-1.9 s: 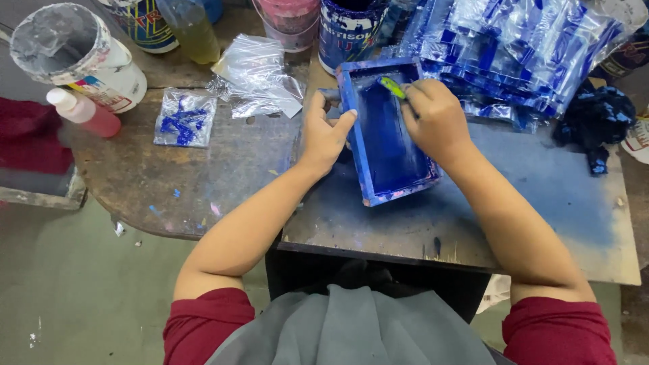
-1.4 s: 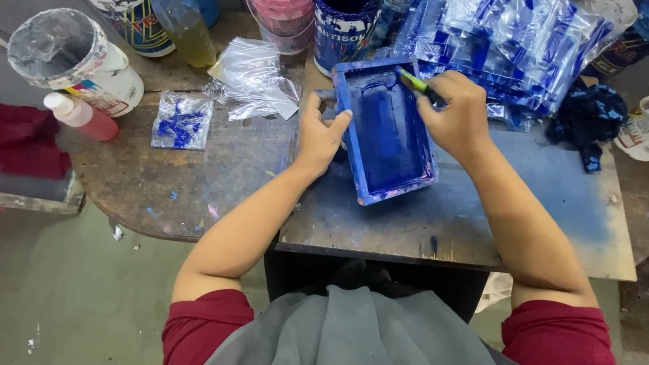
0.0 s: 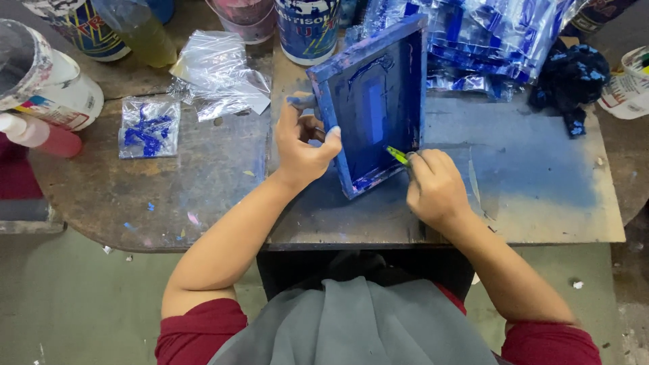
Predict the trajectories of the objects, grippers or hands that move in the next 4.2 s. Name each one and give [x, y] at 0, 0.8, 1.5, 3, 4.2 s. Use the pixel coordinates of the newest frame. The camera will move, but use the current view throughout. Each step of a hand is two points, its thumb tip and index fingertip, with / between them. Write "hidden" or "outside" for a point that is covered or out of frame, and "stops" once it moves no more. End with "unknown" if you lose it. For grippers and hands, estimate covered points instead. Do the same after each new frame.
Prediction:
blue screen printing frame: [372, 107] [372, 107] [380, 136] stops
small yellow squeegee: [398, 155] [363, 181] [405, 107] [390, 163] [386, 217]
left hand: [337, 127]/[317, 101] [336, 129]/[319, 107] [338, 115]/[328, 104] stops
right hand: [415, 168]/[410, 157] [373, 190]/[369, 182] [407, 119]/[410, 109] [402, 166]/[405, 163] [412, 224]/[399, 219]

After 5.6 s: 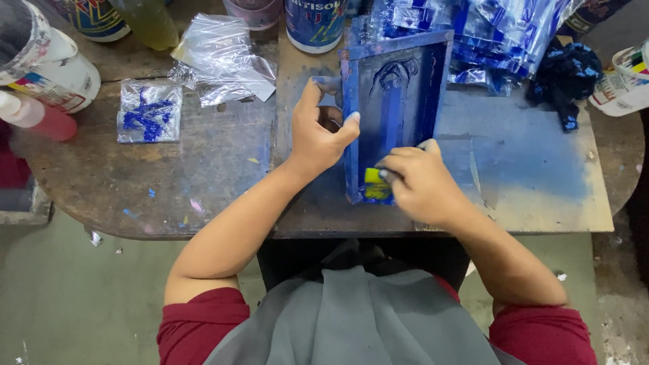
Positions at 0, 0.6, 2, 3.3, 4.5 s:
blue screen printing frame: [396, 114] [385, 114] [389, 143] [365, 151] [321, 124]
small yellow squeegee: [376, 184] [419, 105] [418, 83] [320, 77] [320, 77]
left hand: [353, 112]/[337, 92] [346, 93]/[337, 83] [357, 110]/[350, 107] [334, 120]/[325, 105] [222, 72]/[218, 60]
right hand: [386, 173]/[380, 175] [433, 105]/[433, 102] [420, 84]/[419, 86] [426, 133]/[410, 135] [309, 73]/[295, 65]

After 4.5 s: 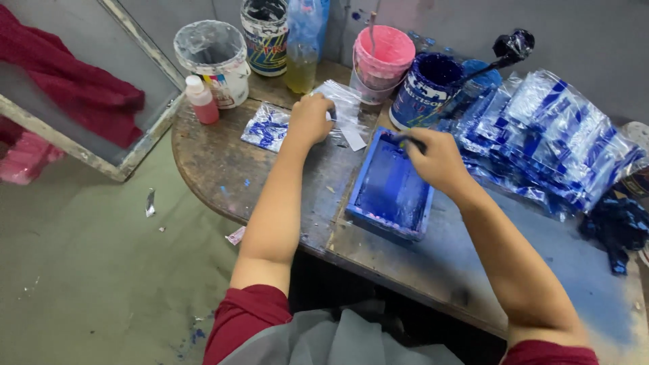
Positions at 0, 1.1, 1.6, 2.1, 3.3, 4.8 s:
blue screen printing frame: [393, 185] [393, 185] [393, 185] [391, 185] [354, 183] [332, 178]
strip of clear plastic bags: hidden [380, 104] [559, 199] [504, 251] [507, 251] [459, 210]
left hand: [330, 123]/[331, 114] [364, 99]/[356, 92] [375, 141]/[361, 120] [375, 162]/[363, 133] [333, 111]/[335, 101] [312, 138]/[300, 146]
right hand: [405, 143]/[396, 134] [417, 100]/[408, 115] [593, 187]/[581, 180] [512, 224]/[499, 220] [515, 223]/[502, 221] [373, 189]/[369, 186]

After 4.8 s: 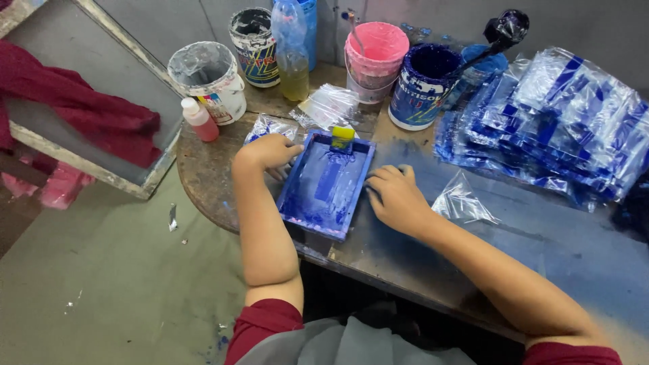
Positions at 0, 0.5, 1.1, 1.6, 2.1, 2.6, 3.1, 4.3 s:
strip of clear plastic bags: [462, 208] [462, 208] [464, 228] [465, 240] [488, 225] [486, 219] [461, 211] [451, 215]
left hand: [302, 146]/[294, 154] [290, 141]/[282, 148] [345, 138]/[338, 129] [448, 242]/[453, 208] [485, 206]/[489, 197] [433, 176]/[438, 171] [406, 169]/[407, 157] [384, 196]/[393, 171]
right hand: [370, 192]/[367, 188] [360, 186]/[357, 183] [470, 211]/[464, 188] [482, 207]/[480, 184] [493, 219]/[486, 172] [535, 230]/[522, 220] [535, 204]/[517, 192] [511, 220]/[507, 191]

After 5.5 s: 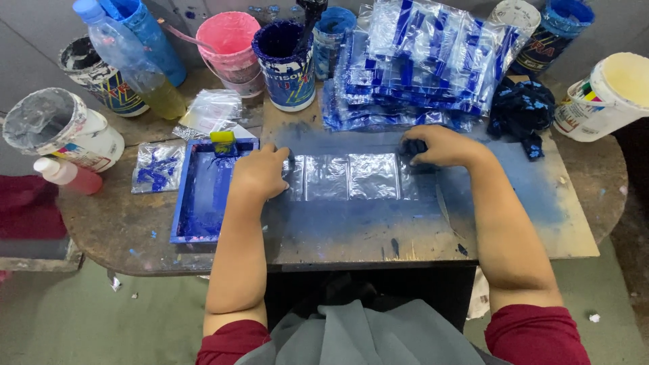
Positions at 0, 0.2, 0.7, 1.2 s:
left hand: [284, 185]/[286, 156] [276, 175]/[281, 154] [274, 166]/[281, 153] [210, 204]/[188, 182]
right hand: [407, 164]/[400, 135] [408, 164]/[401, 136] [410, 161]/[405, 136] [342, 153]/[329, 139]

